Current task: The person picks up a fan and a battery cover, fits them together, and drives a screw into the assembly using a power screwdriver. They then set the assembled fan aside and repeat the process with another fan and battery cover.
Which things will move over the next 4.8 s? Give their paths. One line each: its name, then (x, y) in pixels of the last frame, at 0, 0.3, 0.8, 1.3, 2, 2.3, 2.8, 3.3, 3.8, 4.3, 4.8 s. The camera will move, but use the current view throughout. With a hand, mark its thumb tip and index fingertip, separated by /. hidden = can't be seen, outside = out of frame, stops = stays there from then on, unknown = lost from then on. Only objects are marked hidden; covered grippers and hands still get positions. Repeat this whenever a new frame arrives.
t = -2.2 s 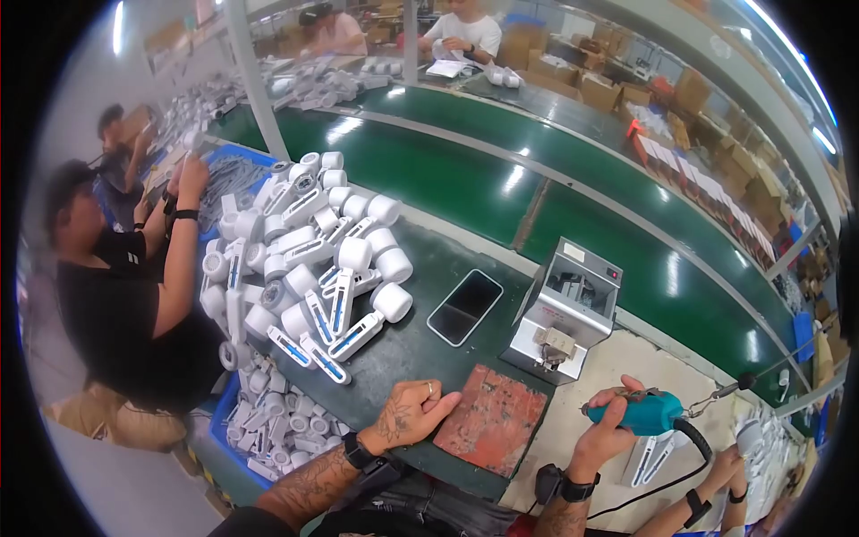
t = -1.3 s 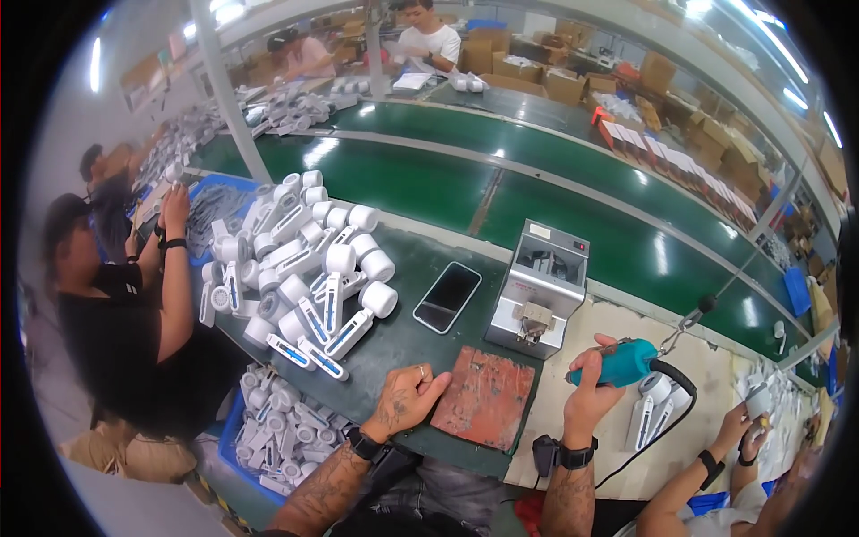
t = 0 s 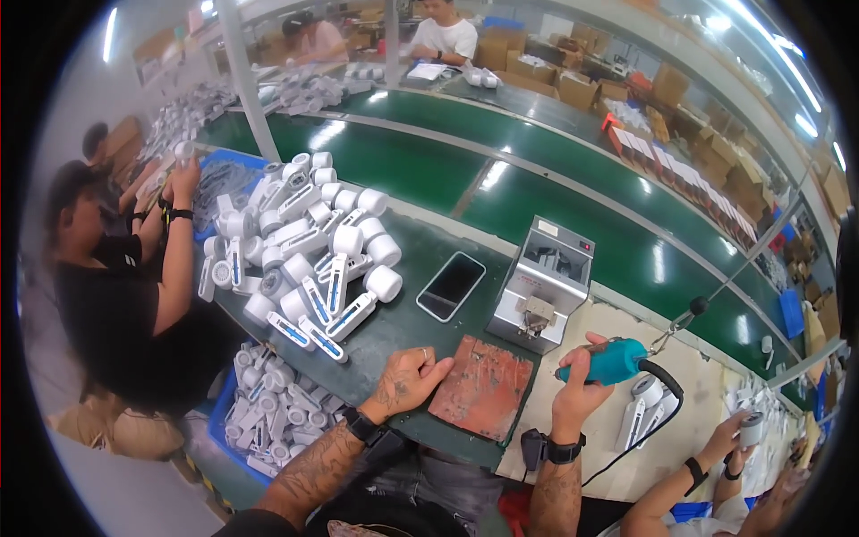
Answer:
teal power screwdriver: (608, 364) (606, 362) (607, 362) (609, 365) (587, 359) (602, 372) stops
left hand: (446, 362)/(419, 374) (443, 358)/(416, 371) (444, 358)/(419, 372) (444, 361)/(422, 373) (418, 367)/(398, 380) (435, 373)/(414, 383) (443, 372)/(421, 382) stops
right hand: (579, 348)/(588, 336) (582, 350)/(589, 334) (591, 360)/(594, 332) (585, 359)/(590, 339) (564, 356)/(576, 335) (582, 370)/(592, 341) stops

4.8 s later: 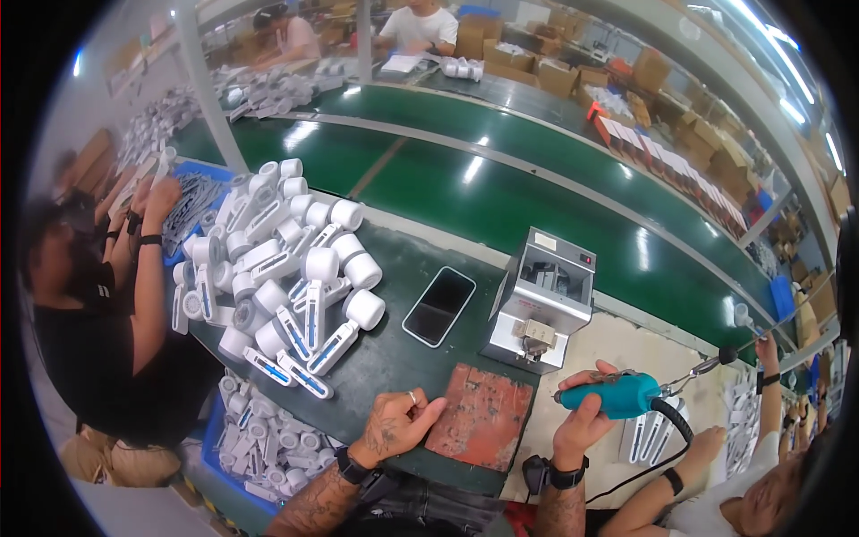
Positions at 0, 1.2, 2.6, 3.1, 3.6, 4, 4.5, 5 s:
teal power screwdriver: (613, 397) (619, 400) (615, 400) (627, 399) (616, 373) (646, 493) (659, 476) (625, 459)
white handheld fan: (638, 430) (638, 430) (638, 430) (638, 430) (638, 430) (638, 430) (663, 412) (532, 427)
left hand: (442, 404)/(420, 415) (181, 526)/(116, 426) (308, 444)/(275, 411) (194, 382)/(171, 369) (316, 459)/(326, 362) (636, 424)/(626, 408) (622, 419)/(613, 406) (506, 435)/(523, 414)
right hand: (593, 397)/(602, 362) (597, 402)/(607, 366) (601, 405)/(613, 368) (607, 400)/(617, 364) (590, 373)/(596, 344) (626, 495)/(630, 454) (640, 480)/(640, 446) (620, 473)/(592, 429)

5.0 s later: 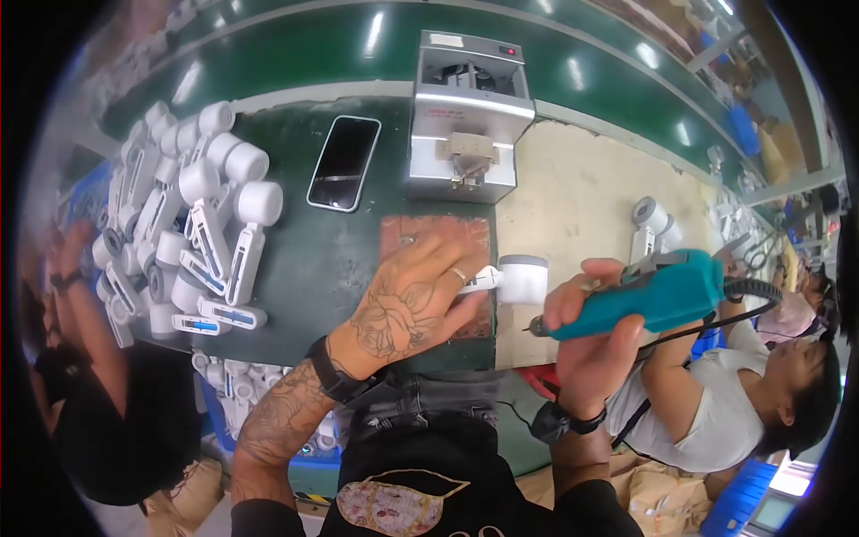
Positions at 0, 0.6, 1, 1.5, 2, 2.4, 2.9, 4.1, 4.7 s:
teal power screwdriver: (642, 299) (629, 262) (604, 249) (602, 246) (611, 233) (562, 90) (605, 185) (554, 100) (601, 232)
white handheld fan: (494, 279) (485, 272) (476, 275) (475, 274) (478, 269) (476, 259) stops
left hand: (475, 292)/(486, 259) (477, 295)/(475, 265) (479, 297)/(476, 260) (475, 302)/(471, 263) (480, 290)/(479, 255) (475, 285)/(477, 242) (476, 281)/(477, 238) (473, 281)/(479, 240) (469, 274)/(475, 241)
right hand: (643, 323)/(583, 262) (643, 289)/(565, 204) (594, 274)/(533, 200) (589, 269)/(530, 199) (613, 257)/(537, 188) (522, 83)/(493, 89) (564, 188)/(526, 168) (515, 91)/(494, 100) (565, 247)/(532, 210)

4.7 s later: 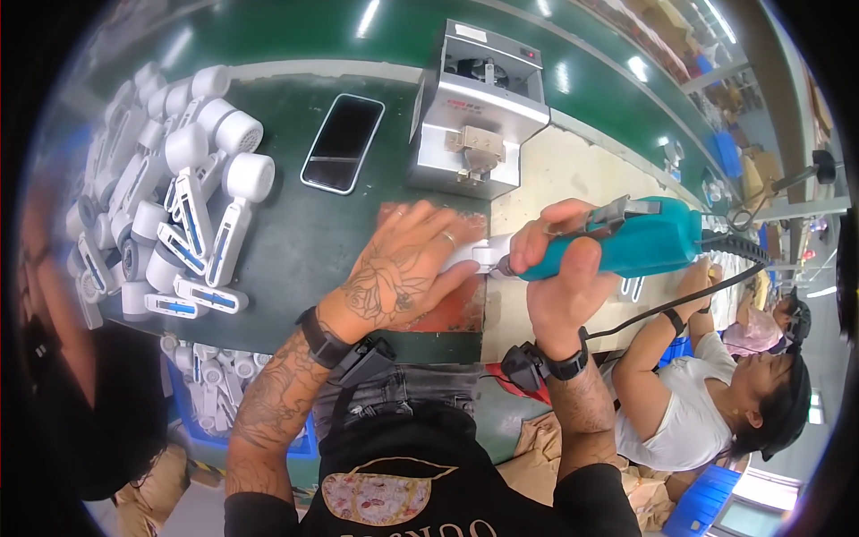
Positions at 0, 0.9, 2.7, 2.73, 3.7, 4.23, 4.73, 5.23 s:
teal power screwdriver: (615, 242) (640, 330) (575, 99) (571, 100) (603, 204) (614, 130) (629, 200) (601, 250)
white handheld fan: (483, 254) (177, 168) hidden hidden hidden hidden hidden hidden
white handheld fan: (627, 282) (627, 282) (476, 266) (474, 264) (486, 253) (483, 261) (480, 267) (484, 270)
left hand: (467, 268)/(474, 234) (210, 218)/(200, 193) (469, 284)/(477, 234) (470, 284)/(478, 234) (470, 281)/(476, 231) (470, 278)/(476, 237) stops
right hand: (586, 253)/(545, 212) (662, 346)/(614, 295) (541, 87)/(516, 89) (537, 88)/(514, 91) (564, 208)/(534, 200) (575, 109)/(538, 107) (589, 180)/(545, 167) (569, 261)/(536, 231)

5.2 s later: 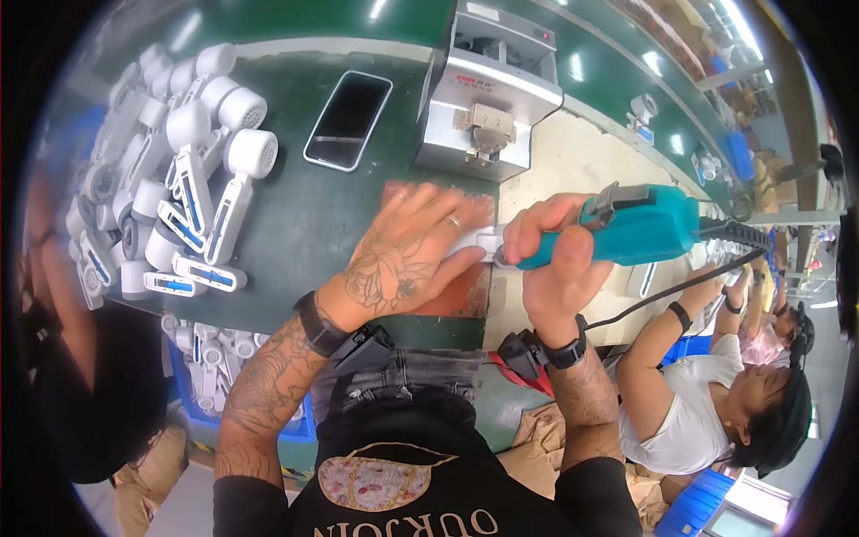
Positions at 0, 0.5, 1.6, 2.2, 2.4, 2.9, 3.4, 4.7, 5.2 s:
teal power screwdriver: (613, 231) (653, 274) (653, 403) (634, 293) (659, 294) (634, 238) (637, 248) (663, 232) (594, 74)
white handheld fan: (487, 244) (488, 276) hidden hidden hidden hidden hidden hidden hidden
white handheld fan: (648, 275) hidden (669, 261) (586, 256) (522, 252) (486, 252) (491, 251) (501, 256) (482, 240)
left hand: (472, 254)/(480, 218) (464, 282)/(478, 251) (652, 268)/(640, 240) (526, 270)/(539, 244) (474, 262)/(491, 234) (477, 267)/(471, 243) (474, 273)/(472, 240) (478, 265)/(477, 236) (480, 260)/(486, 214)
right hand: (580, 240)/(545, 209) (653, 272)/(608, 240) (623, 424)/(611, 367) (611, 297)/(589, 265) (639, 293)/(601, 248) (633, 251)/(565, 187) (612, 261)/(559, 190) (662, 253)/(579, 161) (558, 58)/(528, 61)

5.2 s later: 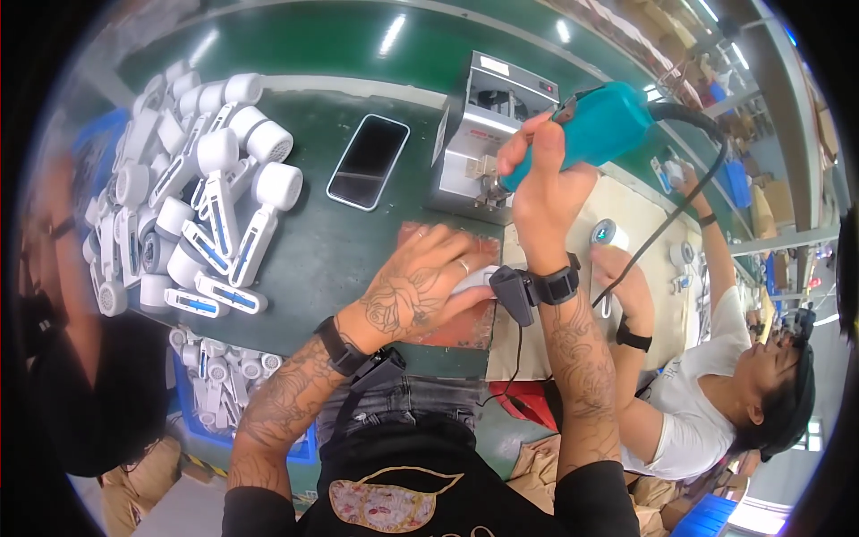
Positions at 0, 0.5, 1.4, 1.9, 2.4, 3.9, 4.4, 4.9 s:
teal power screwdriver: (585, 136) (611, 219) (609, 196) (582, 152) (615, 271) (607, 378) (636, 395) (639, 309)
white handheld fan: (605, 262) (605, 262) (605, 262) (605, 262) (605, 262) (605, 262) (609, 253) (524, 291)
left hand: (483, 297)/(489, 256) (479, 297)/(487, 252) (479, 294)/(488, 252) (471, 280)/(486, 251) (473, 288)/(485, 257) (483, 261)/(490, 242) (601, 272)/(580, 244) (491, 298)/(500, 274)
right hand: (555, 125)/(530, 123) (583, 216)/(549, 198) (566, 177)/(539, 177) (543, 146)/(524, 155) (594, 270)/(552, 236) (591, 402)/(572, 353) (614, 406)/(600, 364) (629, 312)/(605, 276)

